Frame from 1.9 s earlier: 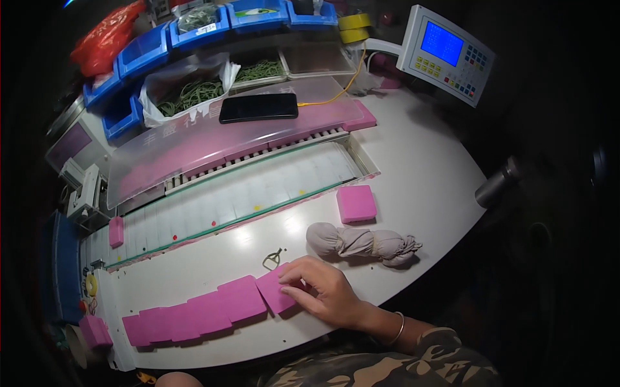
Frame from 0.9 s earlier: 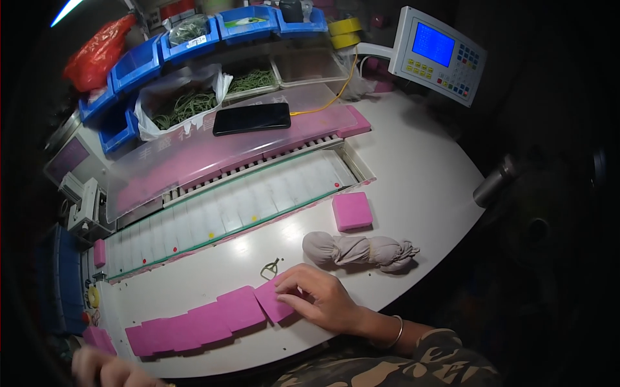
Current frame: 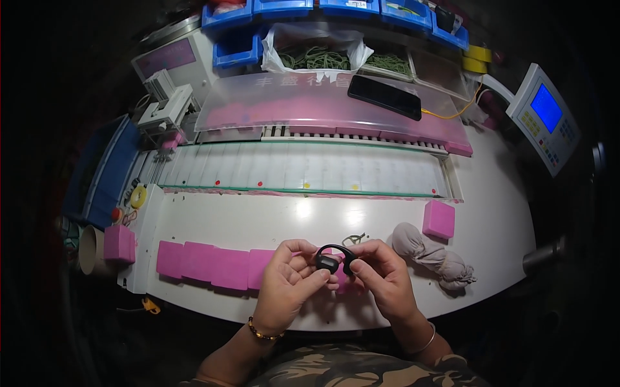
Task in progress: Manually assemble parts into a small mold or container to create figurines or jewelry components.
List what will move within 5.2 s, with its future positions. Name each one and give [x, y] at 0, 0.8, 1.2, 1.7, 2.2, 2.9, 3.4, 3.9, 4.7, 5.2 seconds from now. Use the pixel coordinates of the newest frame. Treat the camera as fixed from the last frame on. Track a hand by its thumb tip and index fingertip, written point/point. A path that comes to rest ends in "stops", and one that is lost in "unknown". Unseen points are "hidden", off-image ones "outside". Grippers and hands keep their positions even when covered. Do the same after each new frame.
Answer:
right hand: [354, 264]/[347, 251] [351, 268]/[346, 253] [352, 268]/[350, 247] [353, 268]/[350, 248] [353, 269]/[350, 249] [351, 271]/[348, 250] [350, 270]/[346, 250] [346, 273]/[341, 255] [348, 268]/[341, 256] [353, 259]/[349, 249]

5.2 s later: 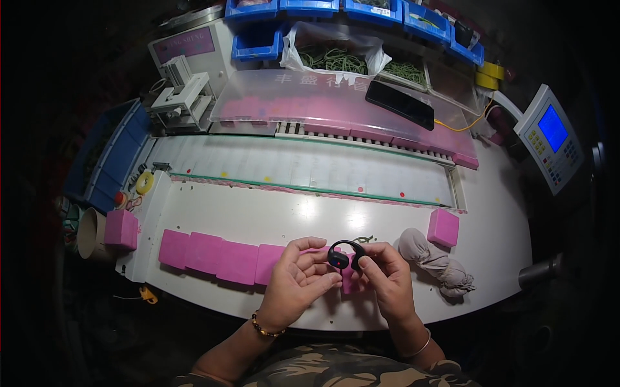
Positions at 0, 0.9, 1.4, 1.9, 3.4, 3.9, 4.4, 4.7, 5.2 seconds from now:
black ear-hook earphone: [344, 255] [340, 234] [338, 238] [430, 90] hidden hidden hidden hidden hidden
pink split rubber mold: [444, 228] [444, 228] [444, 228] [444, 228] [444, 228] [444, 228] [450, 220] [398, 288] [348, 265]
pink mold block: [173, 249] [173, 249] [173, 249] [173, 249] [173, 249] [173, 249] [178, 245] [173, 243] [173, 231]
pink mold block: [202, 253] [202, 253] [202, 253] [202, 253] [202, 253] [202, 253] [202, 253] [202, 253] [205, 236]
pink mold block: [237, 262] [237, 262] [237, 262] [237, 262] [237, 262] [237, 262] [237, 262] [237, 262] [236, 241]
pink mold block: [268, 262] [268, 262] [268, 262] [268, 262] [268, 262] [268, 262] [268, 262] [268, 262] [269, 241]
pink mold block: hidden [323, 269] [323, 269] [323, 269] [323, 269] [323, 269] [323, 269] [323, 269] [311, 241]
pink mold block: [354, 279] [354, 279] [354, 279] [354, 279] [354, 279] [354, 279] [354, 279] [354, 279] [350, 234]
left hand: [335, 277]/[323, 243] [313, 264]/[302, 236] [314, 261]/[303, 234] [284, 244]/[278, 227] [286, 277]/[278, 268] [215, 279]/[183, 258] [226, 266]/[185, 235] [218, 270]/[179, 237] [222, 261]/[186, 222]
right hand: [361, 259]/[357, 249] [358, 238]/[355, 225] [356, 241]/[355, 226] [426, 84]/[425, 80] [365, 297]/[363, 254] [426, 239]/[442, 202] [442, 241]/[455, 208] [400, 308]/[410, 258] [336, 283]/[343, 238]

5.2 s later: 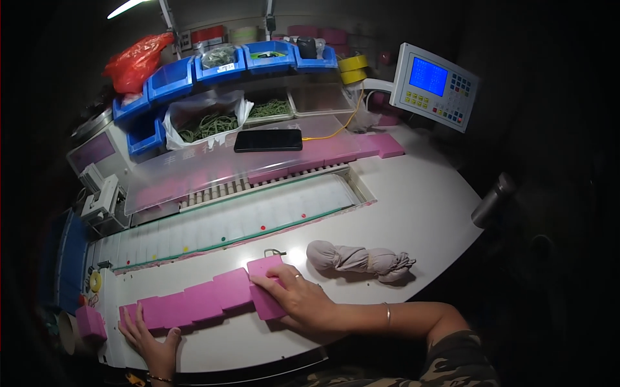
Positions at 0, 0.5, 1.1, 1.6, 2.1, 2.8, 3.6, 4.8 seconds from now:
pink split rubber mold: [270, 298] [259, 271] [264, 331] [250, 326] [249, 327] [253, 319] [291, 333] [312, 302]
pink mold block: [131, 317] [128, 288] stops
pink mold block: [151, 313] [148, 284] stops
pink mold block: [173, 309] [169, 280] stops
pink mold block: [202, 302] [195, 272] stops
pink mold block: [233, 289] [223, 261] stops
pink mold block: [265, 271] [254, 247] [250, 256] stops
green stirrup-shaped wax piece: [273, 253] [273, 253] [273, 253] [219, 231] [233, 222] [252, 245] [291, 287] [291, 287]
left hand: [180, 333]/[138, 307] [164, 303]/[133, 281] [273, 338]/[261, 309] [263, 336]/[247, 321] [263, 334]/[247, 320] [265, 331]/[249, 310] [276, 349]/[266, 327] [236, 347]/[251, 346]
right hand: [274, 317]/[255, 277] [267, 288]/[245, 251] [287, 320]/[253, 322] [225, 233]/[215, 223] [237, 219]/[238, 220] [299, 309]/[293, 293] [290, 348]/[278, 306] [337, 283]/[306, 280]

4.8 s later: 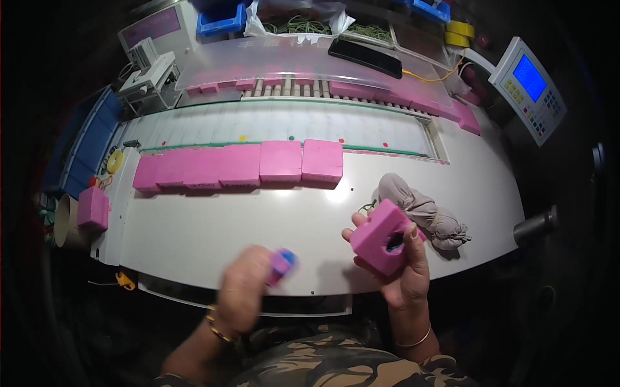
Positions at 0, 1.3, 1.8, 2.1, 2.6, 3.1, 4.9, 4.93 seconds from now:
pink split rubber mold: [384, 238] [329, 273] [328, 261] [330, 260] [325, 270] [326, 275] [324, 254] [321, 249]
small pink and blue mold plug: [282, 265] [216, 229] stops
flat pink and blue mold insert: hidden hidden hidden hidden hidden hidden [390, 252] [392, 237]
left hand: [270, 267]/[286, 269] [324, 296]/[326, 239] [327, 287]/[309, 232] [341, 292]/[314, 255] [317, 264]/[310, 248] [314, 254]/[311, 247] [309, 241]/[301, 226] [307, 242]/[298, 226]
right hand: [419, 225]/[377, 211] [323, 305]/[337, 240] [354, 274]/[356, 242] [365, 255]/[361, 230] [340, 259]/[334, 232] [337, 277]/[328, 241] [375, 263]/[392, 252] [380, 250]/[397, 238]

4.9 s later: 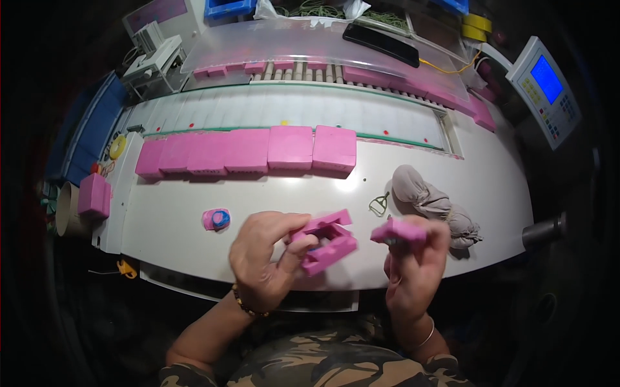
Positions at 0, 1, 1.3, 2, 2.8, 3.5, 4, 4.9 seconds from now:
pink split rubber mold: [325, 243] [298, 230] stops
flat pink and blue mold insert: [398, 232] [360, 255] [359, 250] [356, 262] [356, 266] [353, 273] [367, 283] [345, 236]
green wax ring pattern: [399, 248] [356, 263] [359, 258] [350, 267] [346, 258] [350, 268] [369, 248] [375, 240]
left hand: [310, 235]/[300, 218] [335, 264]/[337, 244] [336, 264]/[333, 245] [335, 264]/[336, 257] [328, 248]/[328, 240] [334, 258]/[332, 249] [349, 278]/[345, 269] [345, 264]/[348, 254]
right hand: [385, 245]/[404, 234] [356, 270]/[376, 235] [369, 263]/[374, 237] [353, 272]/[359, 258] [365, 256]/[370, 239] [353, 263]/[354, 260] [381, 241]/[375, 242] [364, 255]/[373, 241]

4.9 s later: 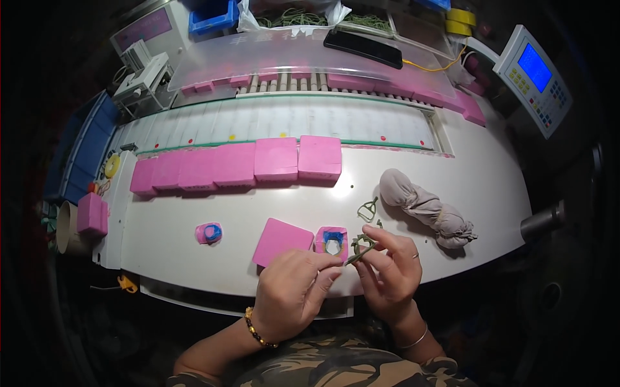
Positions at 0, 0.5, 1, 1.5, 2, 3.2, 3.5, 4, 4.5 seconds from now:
pink split rubber mold: [283, 243] [283, 243] [283, 243] [283, 243] [283, 243] [283, 243] [282, 245] [294, 261] [294, 259]
green wax ring pattern: [362, 247] [340, 245] [351, 260] [356, 253] [354, 243] hidden hidden hidden hidden
left hand: [334, 272]/[336, 262] [324, 264]/[324, 259] [334, 279]/[336, 271] [313, 260]/[314, 252] [328, 268]/[327, 257] [272, 250]/[267, 242] [297, 273]/[279, 248] [301, 279]/[280, 259] [267, 241]/[270, 228]
right hand: [354, 262]/[360, 248] [358, 267]/[367, 253] [356, 261]/[351, 256] [361, 252]/[356, 252] [359, 246]/[357, 247] [428, 56]/[423, 58] [406, 167]/[400, 157] [315, 295]/[307, 266] [332, 310]/[319, 296]

